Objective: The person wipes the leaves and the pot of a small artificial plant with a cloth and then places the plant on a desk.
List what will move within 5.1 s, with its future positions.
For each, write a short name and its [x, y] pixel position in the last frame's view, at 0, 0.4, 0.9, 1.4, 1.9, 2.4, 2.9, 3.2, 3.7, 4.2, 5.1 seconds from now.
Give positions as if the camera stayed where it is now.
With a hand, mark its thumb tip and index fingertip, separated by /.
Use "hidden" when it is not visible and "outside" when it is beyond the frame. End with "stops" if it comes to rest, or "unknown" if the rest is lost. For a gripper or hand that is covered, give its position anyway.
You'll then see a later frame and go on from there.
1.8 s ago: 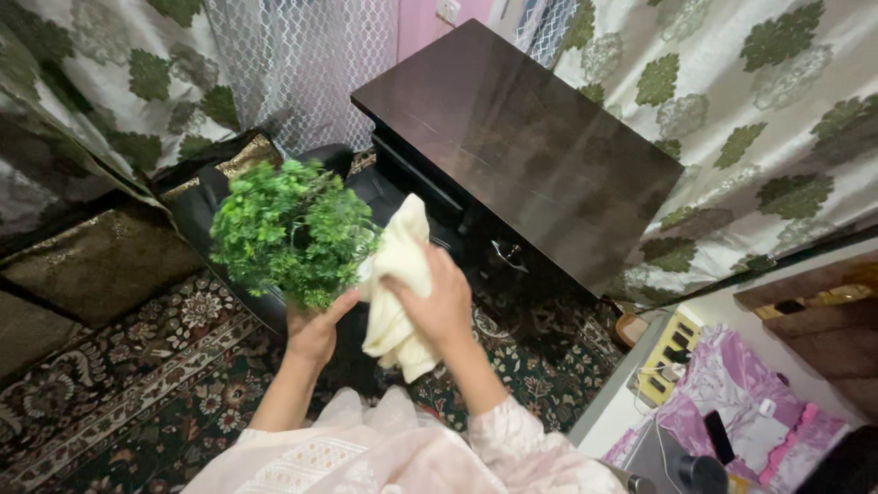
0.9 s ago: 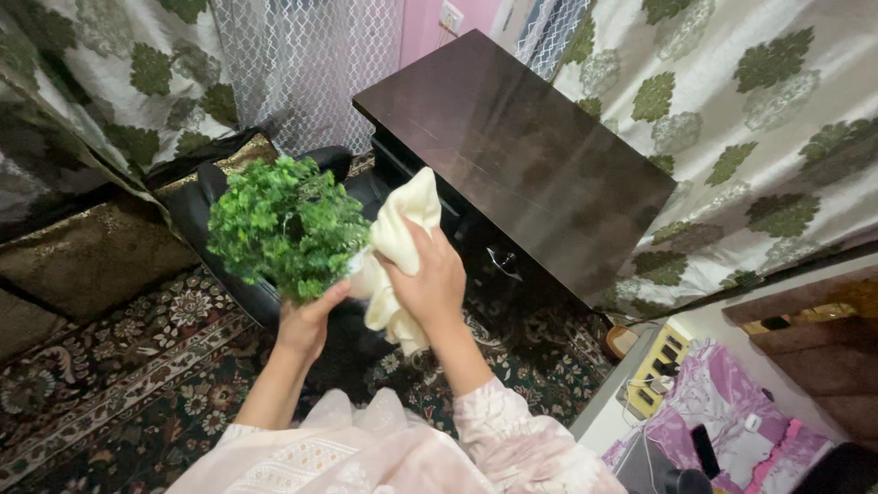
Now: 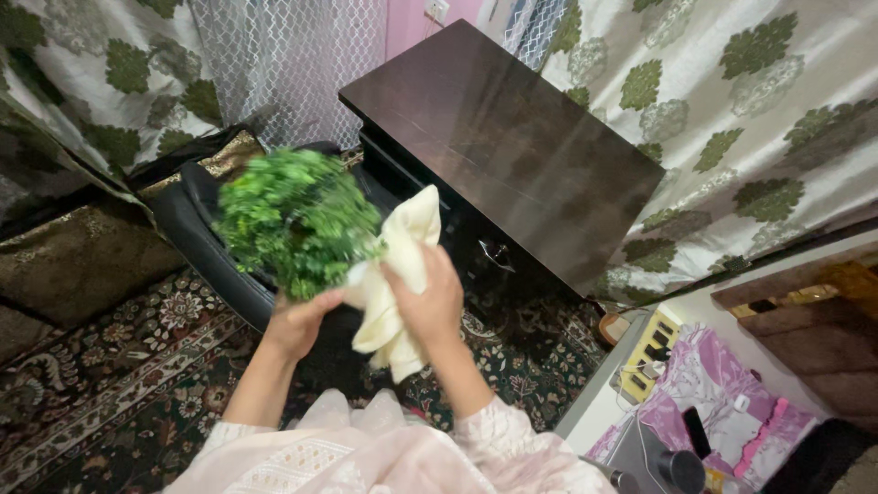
small artificial plant in white pot: [300, 229] [286, 222] [322, 219] [325, 209] [341, 216] [343, 227] [305, 225] [281, 224] [287, 228] [295, 227] [309, 229]
pale yellow cloth: [397, 281] [391, 276] [390, 311] [390, 292] [424, 264] [403, 300] [382, 242] [430, 264] [378, 363] [344, 352] [400, 320]
left hand: [337, 299]/[327, 257] [333, 280]/[343, 266] [348, 284]/[360, 271] [343, 279]/[353, 253] [378, 284]/[374, 246] [369, 282]/[375, 254] [302, 259]/[273, 199] [259, 252]/[229, 194] [239, 249]/[237, 195] [258, 244]/[243, 194] [332, 267]/[276, 232]
right hand: [382, 267]/[406, 243] [373, 280]/[400, 247] [391, 286]/[381, 254] [379, 293]/[407, 240] [375, 303]/[428, 266] [401, 294]/[419, 250] [418, 295]/[406, 271] [454, 292]/[441, 250] [380, 345]/[374, 334] [347, 330]/[330, 328] [416, 319]/[405, 283]

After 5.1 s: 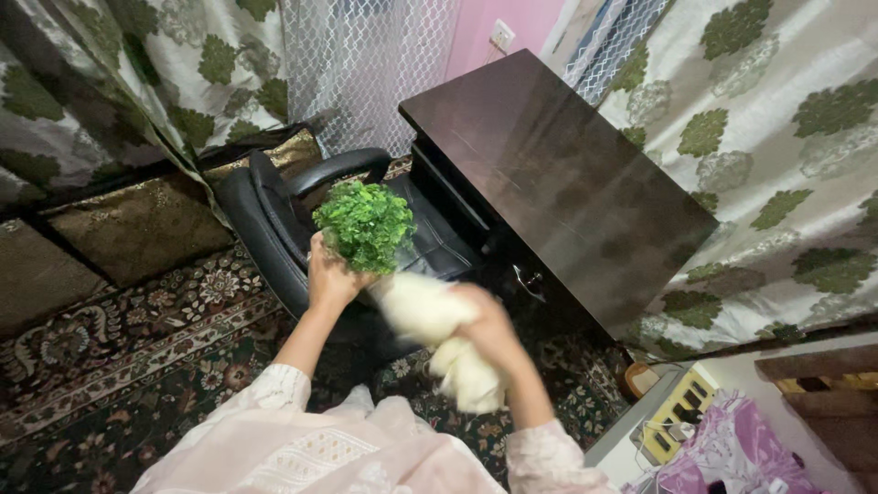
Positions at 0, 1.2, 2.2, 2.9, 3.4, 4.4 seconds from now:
small artificial plant in white pot: [365, 231] [311, 222] [287, 217] [281, 212] [259, 247] [226, 230]
pale yellow cloth: [440, 329] [442, 275] [588, 203] [381, 221] [590, 185] [416, 275]
left hand: [381, 269]/[334, 230] [338, 256]/[342, 238] [320, 251]/[319, 227] [292, 237]/[307, 225] [300, 275]/[299, 250] [295, 258]/[266, 230]
right hand: [457, 331]/[449, 294] [465, 298]/[433, 272] [567, 230]/[588, 203] [400, 257]/[399, 255] [549, 224]/[550, 184] [452, 282]/[419, 253]

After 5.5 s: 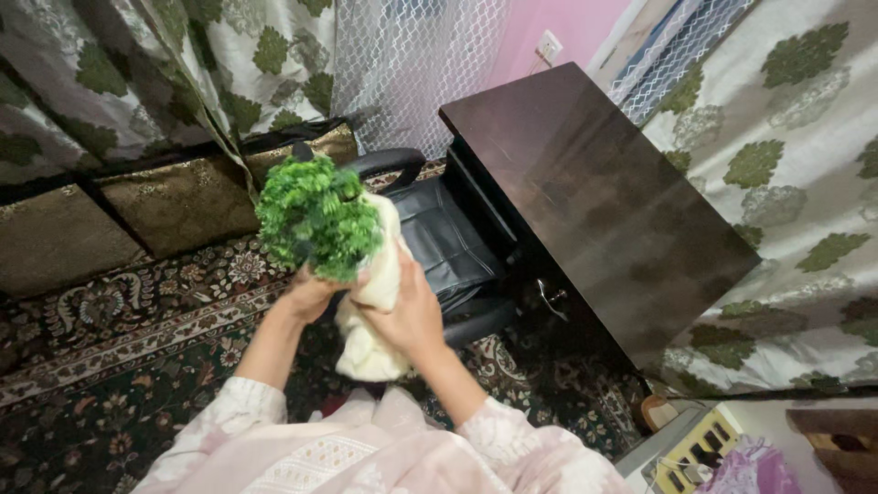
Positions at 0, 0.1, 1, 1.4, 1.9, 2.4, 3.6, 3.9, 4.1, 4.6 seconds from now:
small artificial plant in white pot: [320, 218] [319, 219] [364, 198] [360, 209] [350, 214] [327, 213] [347, 233] [281, 219] [284, 221] [300, 212]
pale yellow cloth: [373, 288] [378, 322] [423, 267] [409, 322] [410, 340] [381, 342] [398, 354] [403, 287] [373, 299] [380, 319]
left hand: [362, 279]/[358, 242] [346, 288]/[356, 248] [397, 269]/[390, 229] [388, 277]/[405, 269] [385, 279]/[398, 261] [358, 270]/[366, 245] [392, 280]/[369, 252] [350, 244]/[328, 228] [362, 253]/[343, 235] [353, 260]/[344, 232]
right hand: [356, 307]/[394, 242] [358, 307]/[392, 242] [393, 295]/[441, 251] [389, 311]/[425, 256] [395, 296]/[408, 254] [379, 293]/[370, 271] [403, 278]/[390, 285] [388, 292]/[416, 257] [360, 308]/[373, 250] [374, 302]/[382, 235]

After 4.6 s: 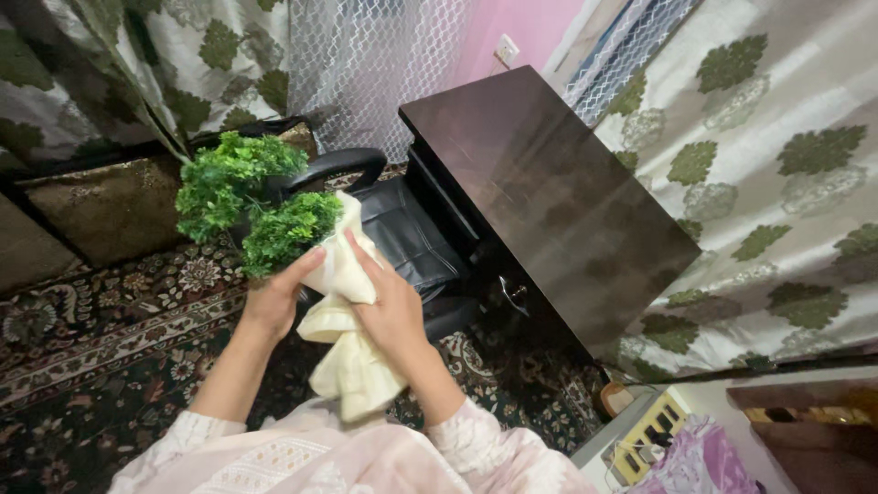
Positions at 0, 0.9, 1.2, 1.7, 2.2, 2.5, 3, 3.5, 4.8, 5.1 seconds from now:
small artificial plant in white pot: [261, 210] [283, 197] [283, 204] [306, 216] [271, 209] [274, 219] [274, 223] [275, 225] [283, 219] [293, 218]
pale yellow cloth: [346, 316] [350, 296] [356, 302] [376, 324] [354, 312] [361, 298] [375, 304] [360, 300] [345, 319] [369, 275]
left hand: [318, 257]/[309, 229] [336, 248]/[330, 222] [333, 250]/[334, 230] [309, 262]/[342, 249] [317, 255]/[331, 246] [322, 268]/[340, 260] [322, 269]/[320, 244] [329, 275]/[325, 249] [313, 270]/[336, 268] [337, 272]/[352, 267]
right hand: [340, 299]/[345, 231] [354, 324]/[349, 260] [366, 325]/[357, 261] [378, 319]/[380, 256] [364, 340]/[346, 286] [371, 330]/[352, 283] [386, 337]/[364, 294] [377, 327]/[350, 278] [322, 309]/[366, 246] [333, 314]/[376, 249]

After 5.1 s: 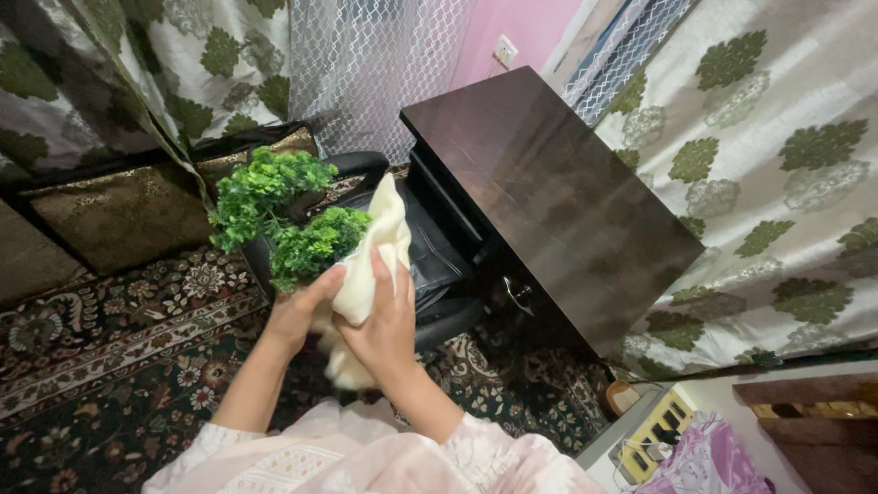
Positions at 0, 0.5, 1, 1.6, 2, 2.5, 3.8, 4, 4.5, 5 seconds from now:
small artificial plant in white pot: [289, 220] [275, 234] [99, 254] [121, 242] [331, 249] [572, 275] [658, 115] [668, 115] [663, 121] [636, 100]
pale yellow cloth: [368, 274] [349, 366] [326, 257] [300, 267] [250, 254] stops
left hand: [336, 273]/[351, 268] [296, 311]/[306, 286] [188, 307]/[171, 279] [212, 305]/[203, 284] [370, 320]/[359, 286] [517, 338]/[486, 250] [540, 190]/[531, 154] [537, 184]/[524, 153] [525, 193]/[508, 162] [532, 201]/[499, 159]
right hand: [334, 315]/[375, 249] [330, 317]/[313, 296] [294, 213]/[344, 167] [296, 275]/[325, 230] [350, 335]/[388, 281] [494, 325]/[535, 280] [587, 180]/[620, 159] [596, 175]/[627, 158] [598, 172]/[623, 164] [577, 148]/[609, 140]

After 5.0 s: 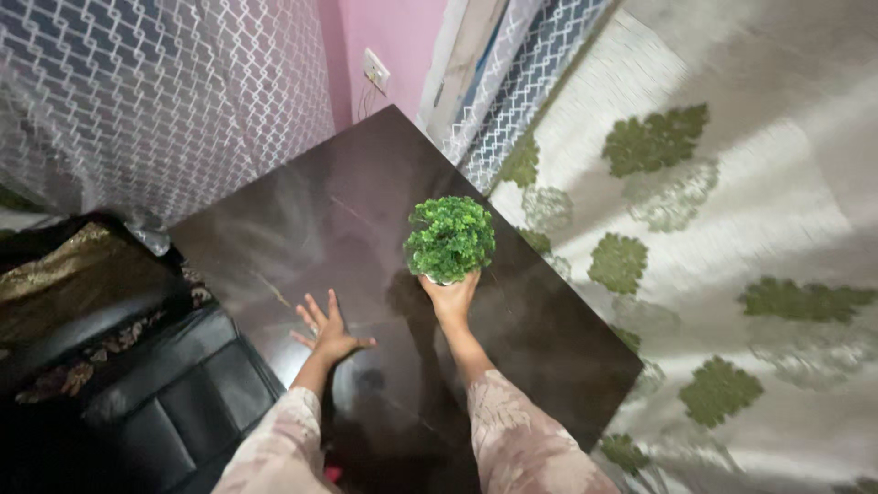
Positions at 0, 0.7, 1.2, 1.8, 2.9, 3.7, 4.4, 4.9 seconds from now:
small artificial plant in white pot: [450, 242] [409, 91] [411, 88] [411, 88] [411, 88] [411, 88] hidden hidden
white lace curtain: [516, 89] [516, 89] [567, 66] [554, 71] [492, 64] [492, 64] hidden hidden
left hand: [377, 344]/[326, 289] [379, 361]/[315, 293] [378, 367]/[315, 300] [378, 369]/[319, 298] [396, 339]/[351, 300] [311, 449]/[328, 447] outside outside
right hand: [419, 273]/[467, 251] [384, 128]/[422, 114] [448, 148]/[463, 128] [447, 120]/[436, 105] [486, 366]/[480, 350] outside outside outside

